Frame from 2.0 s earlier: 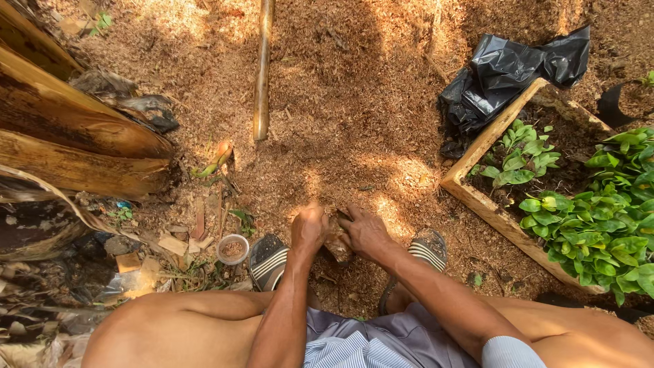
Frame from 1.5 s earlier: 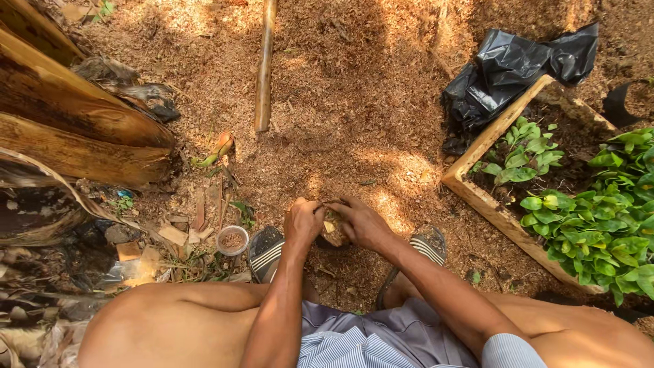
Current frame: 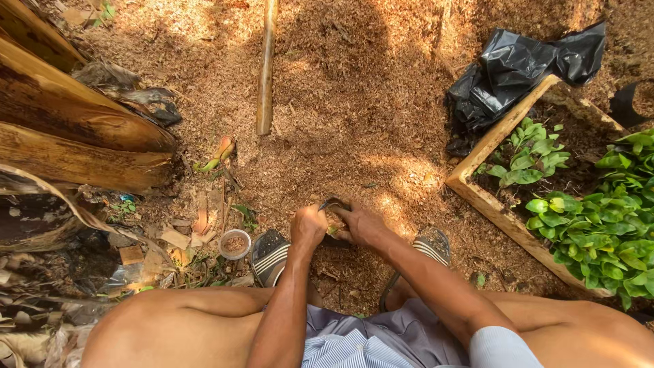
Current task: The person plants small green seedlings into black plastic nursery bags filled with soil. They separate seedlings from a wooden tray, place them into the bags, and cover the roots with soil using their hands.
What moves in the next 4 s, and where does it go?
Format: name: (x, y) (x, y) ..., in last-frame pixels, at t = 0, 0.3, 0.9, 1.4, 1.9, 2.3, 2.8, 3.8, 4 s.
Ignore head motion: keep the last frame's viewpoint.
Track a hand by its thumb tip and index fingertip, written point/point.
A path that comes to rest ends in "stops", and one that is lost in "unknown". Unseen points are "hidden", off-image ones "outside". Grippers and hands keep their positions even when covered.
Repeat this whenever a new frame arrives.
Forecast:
right hand: (336, 234)/(331, 208) (346, 236)/(326, 215) (340, 237)/(327, 213) (345, 218)/(328, 210) (342, 215)/(329, 211) (347, 214)/(330, 208) (344, 216)/(332, 201) (338, 194)/(342, 194) (319, 181)/(321, 180)

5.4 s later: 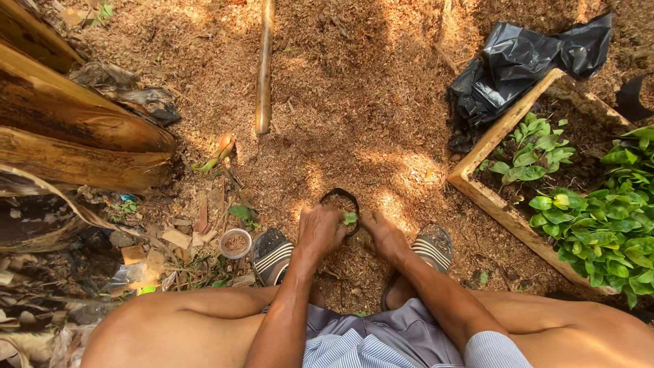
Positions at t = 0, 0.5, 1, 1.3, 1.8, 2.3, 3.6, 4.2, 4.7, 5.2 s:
black plastic nursery bag with soil: (340, 212) (337, 215) (334, 214) (340, 219) (334, 220) (331, 225) (335, 229) (340, 224) (328, 216) (334, 222)
left hand: (336, 229)/(340, 226) (327, 208)/(318, 192) (314, 219)/(318, 209) (327, 209)/(319, 194) (319, 205)/(320, 201) (316, 198)/(316, 194) (320, 205)/(320, 211) (330, 213)/(330, 208) (337, 217)/(342, 218) (345, 228)/(349, 220)
right hand: (365, 243)/(360, 224) (344, 199)/(349, 187) (342, 226)/(328, 218) (348, 227)/(359, 207) (335, 226)/(333, 205) (332, 218)/(324, 203) (340, 222)/(332, 212) (358, 216)/(349, 201) (355, 217)/(344, 202) (350, 216)/(360, 194)

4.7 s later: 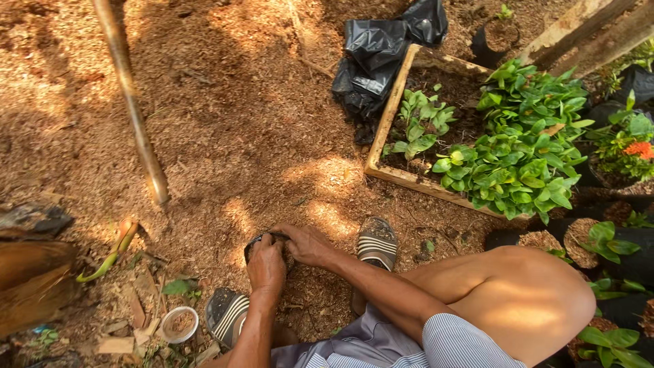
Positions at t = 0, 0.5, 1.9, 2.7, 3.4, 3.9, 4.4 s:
small light-green seedling: hidden hidden hidden hidden hidden (414, 100) (399, 97)
left hand: (276, 250)/(282, 248) (286, 257)/(288, 248) (361, 196)/(357, 202) (402, 158)/(399, 161) (401, 127)/(401, 131) (414, 114)/(409, 115) (401, 118)/(399, 120)
right hand: (292, 242)/(277, 232) (286, 244)/(288, 218) (360, 241)/(359, 238) (358, 234)/(354, 232) (422, 176)/(419, 174) (437, 175)/(434, 172) (429, 169)/(424, 170)

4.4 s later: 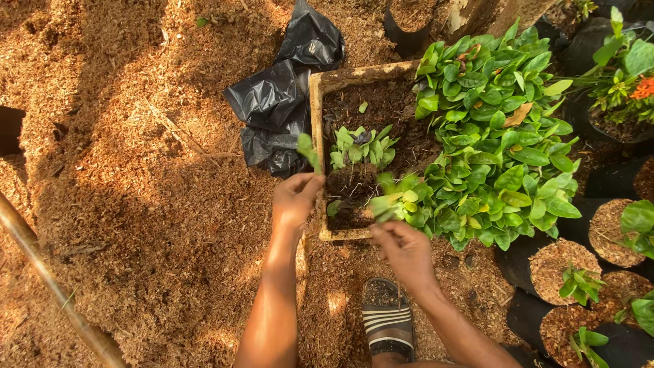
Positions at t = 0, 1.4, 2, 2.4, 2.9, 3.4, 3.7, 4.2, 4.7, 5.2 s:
small light-green seedling: (309, 153) (313, 224) (311, 233) (309, 235) (315, 208) (304, 226) (306, 229) (301, 232) (302, 235) (303, 238)
left hand: (321, 180)/(322, 178) (323, 248)/(321, 246) (320, 256)/(319, 255) (318, 258)/(319, 255) (324, 232)/(327, 235) (313, 251)/(314, 250) (316, 254)/(317, 253) (312, 255)/(313, 252) (314, 259)/(315, 258) (314, 260)/(315, 259)
right hand: (377, 232)/(373, 230) (377, 177)/(378, 172) (379, 180)/(382, 174) (380, 177)/(387, 177) (389, 173)/(396, 174) (365, 165)/(375, 164) (358, 173)/(372, 170) (372, 172)/(375, 172) (356, 185)/(372, 171) (351, 182)/(368, 161)

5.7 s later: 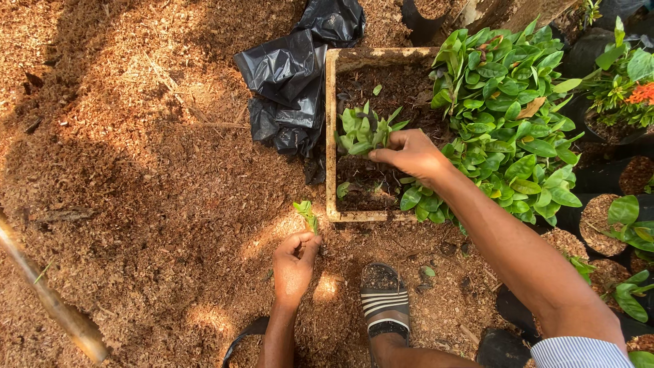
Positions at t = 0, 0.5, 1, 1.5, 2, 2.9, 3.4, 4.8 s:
small light-green seedling: (308, 216) (309, 213) (311, 209) (313, 194) stops
bunch of green seedlings: (365, 133) (342, 184) (350, 188) (353, 212) (376, 221) (401, 202) (400, 149) (439, 164)
left hand: (317, 238)/(318, 237) (319, 237)/(320, 236) (324, 234)/(325, 231) (351, 241)/(352, 240) (355, 151)/(354, 151) (367, 152)/(364, 152) (362, 163)/(362, 160) (375, 167)/(377, 138)
right hand: (373, 157)/(384, 160) (368, 190)/(375, 199) (369, 208)/(355, 198) (355, 251)/(355, 245) (372, 256)/(372, 255) (385, 235)/(384, 233) (388, 184)/(384, 182) (410, 202)/(421, 216)

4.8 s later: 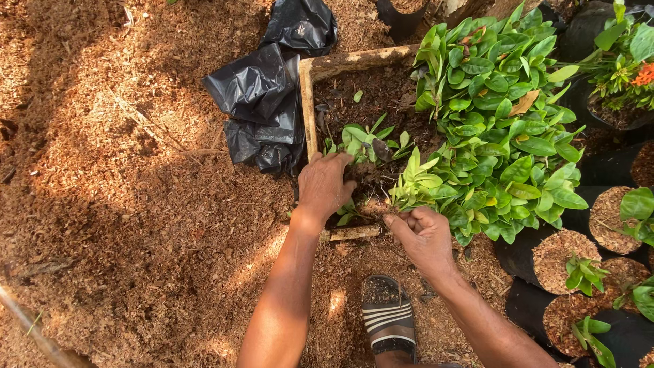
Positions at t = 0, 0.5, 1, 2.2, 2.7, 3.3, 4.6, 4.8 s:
bunch of green seedlings: (411, 184) (412, 186) (409, 188) (408, 191) (409, 194) (403, 189) outside outside
left hand: (351, 187)/(349, 157) (347, 195)/(347, 173) (347, 194)/(344, 178) (354, 194)/(358, 168) (354, 196)/(357, 174) (343, 191)/(334, 170) outside outside
right hand: (390, 220)/(402, 235) (389, 222)/(401, 234) (387, 223)/(395, 233) (386, 226)/(391, 233) (385, 228)/(390, 233) (380, 226)/(385, 233) outside outside

